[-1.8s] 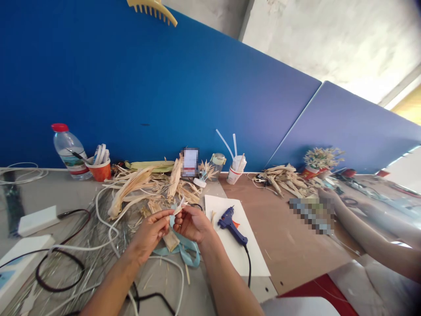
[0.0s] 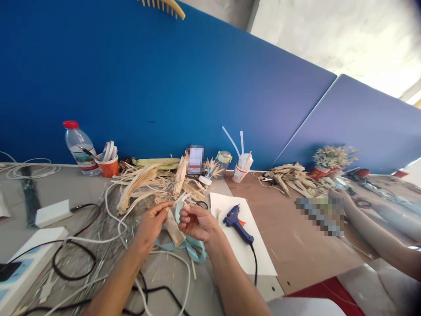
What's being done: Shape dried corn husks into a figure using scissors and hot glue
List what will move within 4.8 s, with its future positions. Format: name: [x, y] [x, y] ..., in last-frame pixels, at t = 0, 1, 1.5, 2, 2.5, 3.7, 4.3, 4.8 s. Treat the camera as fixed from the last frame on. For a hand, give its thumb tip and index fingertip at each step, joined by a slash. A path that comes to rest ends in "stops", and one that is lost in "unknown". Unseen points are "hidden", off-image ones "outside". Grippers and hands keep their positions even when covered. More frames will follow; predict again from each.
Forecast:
left hand: [171, 210]/[174, 203] [172, 208]/[175, 204] [172, 209]/[175, 205] [176, 211]/[178, 209] [181, 213]/[182, 210] [181, 212]/[181, 209] [180, 210]/[177, 215] [174, 207]/[172, 207]
right hand: [186, 208]/[189, 210] [203, 194]/[203, 197] [197, 202]/[196, 199] [194, 195]/[188, 201] [192, 197]/[191, 203] [191, 198]/[189, 205] [190, 199]/[189, 206] [199, 196]/[198, 195]

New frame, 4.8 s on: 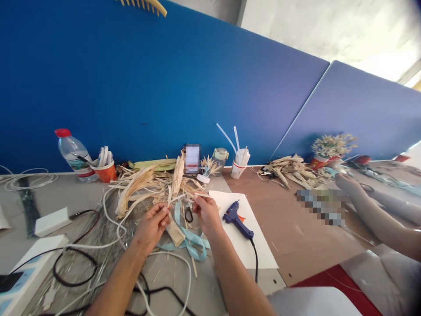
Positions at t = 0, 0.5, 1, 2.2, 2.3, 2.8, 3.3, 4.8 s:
thin twisted corn husk strip: [178, 199] [176, 204] [175, 207] [173, 202] [172, 201] [177, 202] [178, 202] [176, 208]
left hand: [170, 208]/[168, 208] [168, 209]/[166, 206] [171, 210]/[172, 205] [170, 211]/[169, 207] [169, 213]/[169, 209] [171, 213]/[171, 209] [173, 211]/[173, 207] [176, 213]/[177, 213]
right hand: [195, 195]/[195, 194] [178, 208]/[178, 211] [174, 215]/[176, 218] [195, 199]/[195, 193] [195, 198]/[199, 189] [195, 201]/[193, 194] [187, 206]/[184, 202] [173, 218]/[176, 222]

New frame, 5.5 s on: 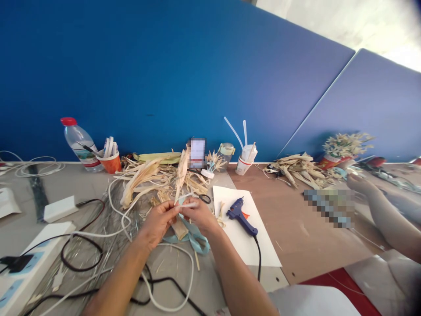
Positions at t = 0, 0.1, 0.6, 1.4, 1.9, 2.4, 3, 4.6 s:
thin twisted corn husk strip: [180, 203] [180, 203] [178, 203] [175, 195] [178, 198] [185, 201] [184, 203] [157, 187]
left hand: [183, 207]/[181, 207] [181, 206]/[179, 209] [175, 203]/[171, 208] [173, 201]/[177, 201] [178, 204]/[181, 204] [183, 208]/[185, 210] [182, 208]/[184, 213] [162, 196]/[165, 197]
right hand: [178, 208]/[184, 211] [177, 209]/[184, 211] [200, 190]/[197, 193] [198, 193]/[196, 196] [188, 195]/[183, 197] [189, 198]/[191, 202] [191, 197]/[192, 201] [192, 200]/[191, 183]

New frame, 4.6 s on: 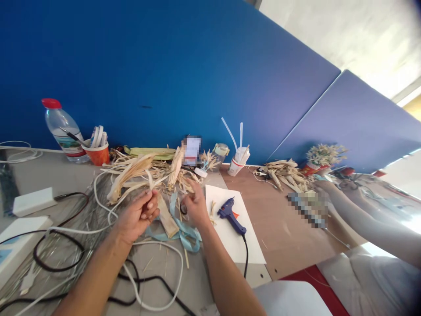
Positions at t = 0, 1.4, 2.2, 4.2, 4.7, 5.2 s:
thin twisted corn husk strip: [150, 183] [149, 181] [174, 196] [168, 197] [161, 195] [163, 192]
left hand: [155, 192]/[158, 194] [153, 191]/[155, 192] [174, 205]/[176, 210] [170, 197]/[169, 201] [164, 193]/[162, 199] [167, 199]/[164, 197]

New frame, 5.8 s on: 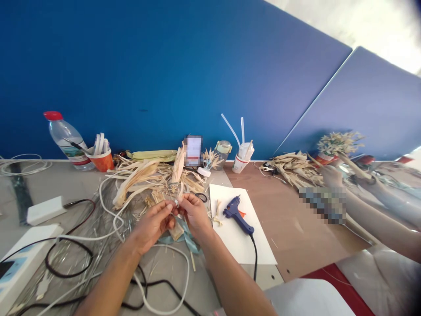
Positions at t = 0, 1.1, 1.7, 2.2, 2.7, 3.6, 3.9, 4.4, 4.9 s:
thin twisted corn husk strip: [175, 205] [143, 186] [144, 186] [134, 184] [150, 188] hidden hidden hidden hidden
broad dried corn husk: [170, 224] [170, 224] [170, 224] [170, 224] [170, 217] [146, 196] [147, 195] [156, 202] [143, 198]
left hand: [175, 206]/[176, 208] [146, 195]/[148, 196] [153, 200]/[152, 201] [142, 200]/[145, 198] [156, 202]/[159, 201] [159, 208]/[164, 198] [163, 203]/[163, 198] [167, 205]/[163, 201] [154, 195]/[153, 196]

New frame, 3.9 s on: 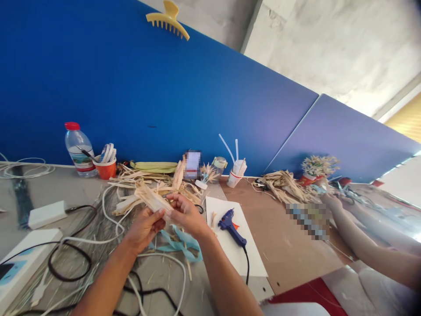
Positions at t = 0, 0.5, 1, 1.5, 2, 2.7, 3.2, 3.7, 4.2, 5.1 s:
broad dried corn husk: [155, 201] [162, 207] [150, 203] [153, 203] [152, 202] [149, 200] [143, 199] [144, 199] [144, 200] [155, 204]
black-handled scissors: [188, 211] [188, 211] [188, 211] [188, 211] [193, 206] [197, 197] [177, 214] [176, 213] [175, 212] [188, 207]
left hand: [167, 210]/[166, 205] [170, 212]/[165, 208] [159, 202]/[157, 203] [159, 201]/[157, 203] [158, 201]/[156, 202] [154, 200]/[151, 202] [145, 197]/[142, 201] [148, 198]/[145, 203] [149, 197]/[145, 203] [158, 202]/[153, 205]
right hand: [168, 213]/[167, 198] [181, 200]/[180, 195] [194, 202]/[192, 200] [187, 211]/[193, 206] [192, 209]/[194, 200] [195, 203]/[195, 188] [175, 220]/[173, 209] [175, 220]/[170, 212] [175, 220]/[169, 214] [183, 208]/[182, 200]

